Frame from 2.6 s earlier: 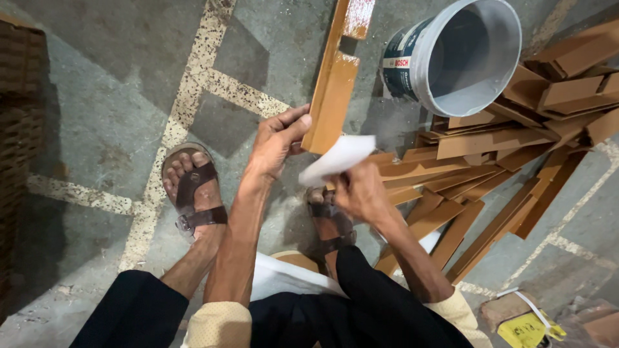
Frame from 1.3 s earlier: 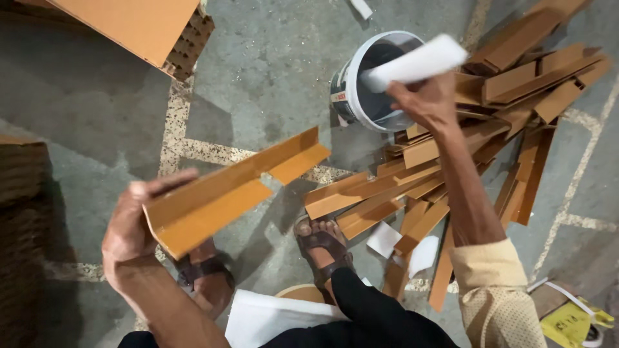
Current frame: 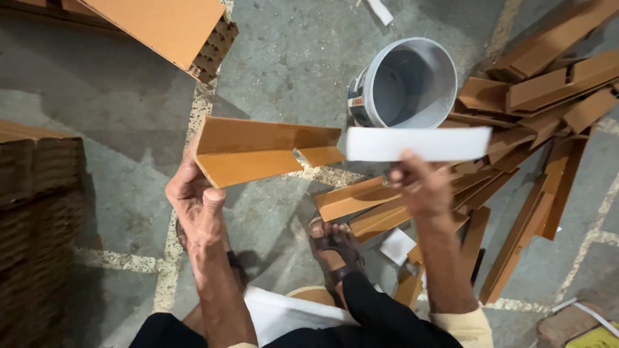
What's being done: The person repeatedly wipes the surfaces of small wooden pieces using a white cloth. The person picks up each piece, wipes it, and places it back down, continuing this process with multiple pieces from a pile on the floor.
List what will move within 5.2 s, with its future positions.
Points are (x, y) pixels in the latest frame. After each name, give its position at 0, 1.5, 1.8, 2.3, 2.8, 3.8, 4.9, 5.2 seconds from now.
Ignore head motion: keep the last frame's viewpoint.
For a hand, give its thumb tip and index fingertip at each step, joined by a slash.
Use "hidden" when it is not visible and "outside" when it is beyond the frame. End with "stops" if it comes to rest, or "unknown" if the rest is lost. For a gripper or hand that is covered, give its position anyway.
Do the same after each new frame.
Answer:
white foam wiping strip: (418, 144) (391, 152) (363, 154) (338, 159) (380, 153) (380, 157) (355, 149) (357, 154)
notched brown L-shaped piece: (271, 152) (275, 156) (274, 155) (281, 134) (278, 159) (251, 147) (252, 159) (264, 166)
left hand: (219, 192)/(205, 137) (261, 192)/(234, 154) (264, 192)/(236, 160) (272, 195)/(244, 165) (267, 196)/(241, 156) (165, 172)/(164, 132) (204, 202)/(169, 146) (242, 215)/(203, 155)
right hand: (406, 153)/(404, 153) (357, 158)/(357, 160) (336, 153)/(335, 155) (289, 178)/(300, 172) (347, 154)/(348, 153) (350, 168)/(350, 171) (326, 151)/(328, 151) (326, 156)/(327, 156)

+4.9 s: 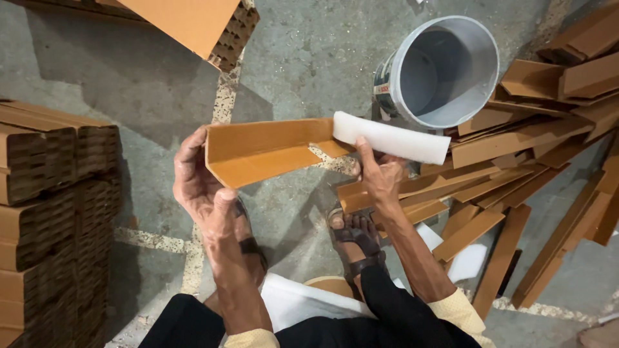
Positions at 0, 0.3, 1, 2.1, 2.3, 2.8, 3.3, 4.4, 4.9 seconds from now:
white foam wiping strip: (392, 138) (394, 144) (396, 153) (462, 158) (456, 169) (464, 183) (510, 188) (463, 184) (445, 181)
notched brown L-shaped piece: (280, 150) (292, 158) (319, 175) (316, 168) (328, 167) (338, 87) outside stops
notched brown L-shaped piece: (360, 195) (360, 195) (360, 195) (360, 195) (360, 195) (360, 195) (360, 195) (338, 177) (336, 173)
left hand: (233, 191)/(202, 134) (268, 207)/(233, 144) (321, 230)/(244, 151) (299, 216)/(195, 136) (308, 218)/(199, 130) (322, 100)/(158, 32) (327, 35)/(265, 8) (263, 174)/(257, 161) (265, 173)/(252, 171)
right hand: (361, 141)/(362, 140) (360, 146)/(361, 146) (363, 161)/(357, 161) (463, 176)/(447, 174) (456, 184)/(445, 177) (462, 196)/(453, 187) (508, 203)/(500, 188) (438, 189)/(439, 184) (419, 173)/(423, 171)

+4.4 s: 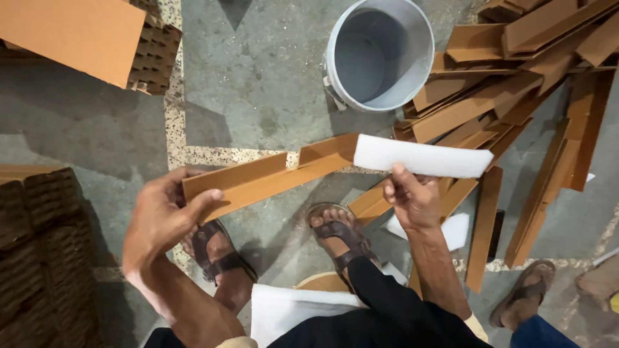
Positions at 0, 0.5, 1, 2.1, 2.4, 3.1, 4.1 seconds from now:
white foam wiping strip: (422, 158) (411, 157) (390, 161) (481, 142) (461, 64) (380, 27) (459, 74)
notched brown L-shaped piece: (276, 178) (284, 174) (284, 176) (321, 185) (342, 180) (236, 136) (326, 115)
left hand: (218, 189)/(212, 176) (225, 187)/(214, 187) (229, 189)/(220, 183) (271, 219)/(267, 201) (289, 217)/(282, 208) (219, 209)/(218, 195) (302, 209)/(301, 150)
right hand: (400, 167)/(400, 162) (384, 155)/(388, 151) (362, 161)/(365, 163) (437, 139)/(457, 130) (416, 87)/(424, 69) (381, 58)/(386, 39) (466, 84)/(457, 95)

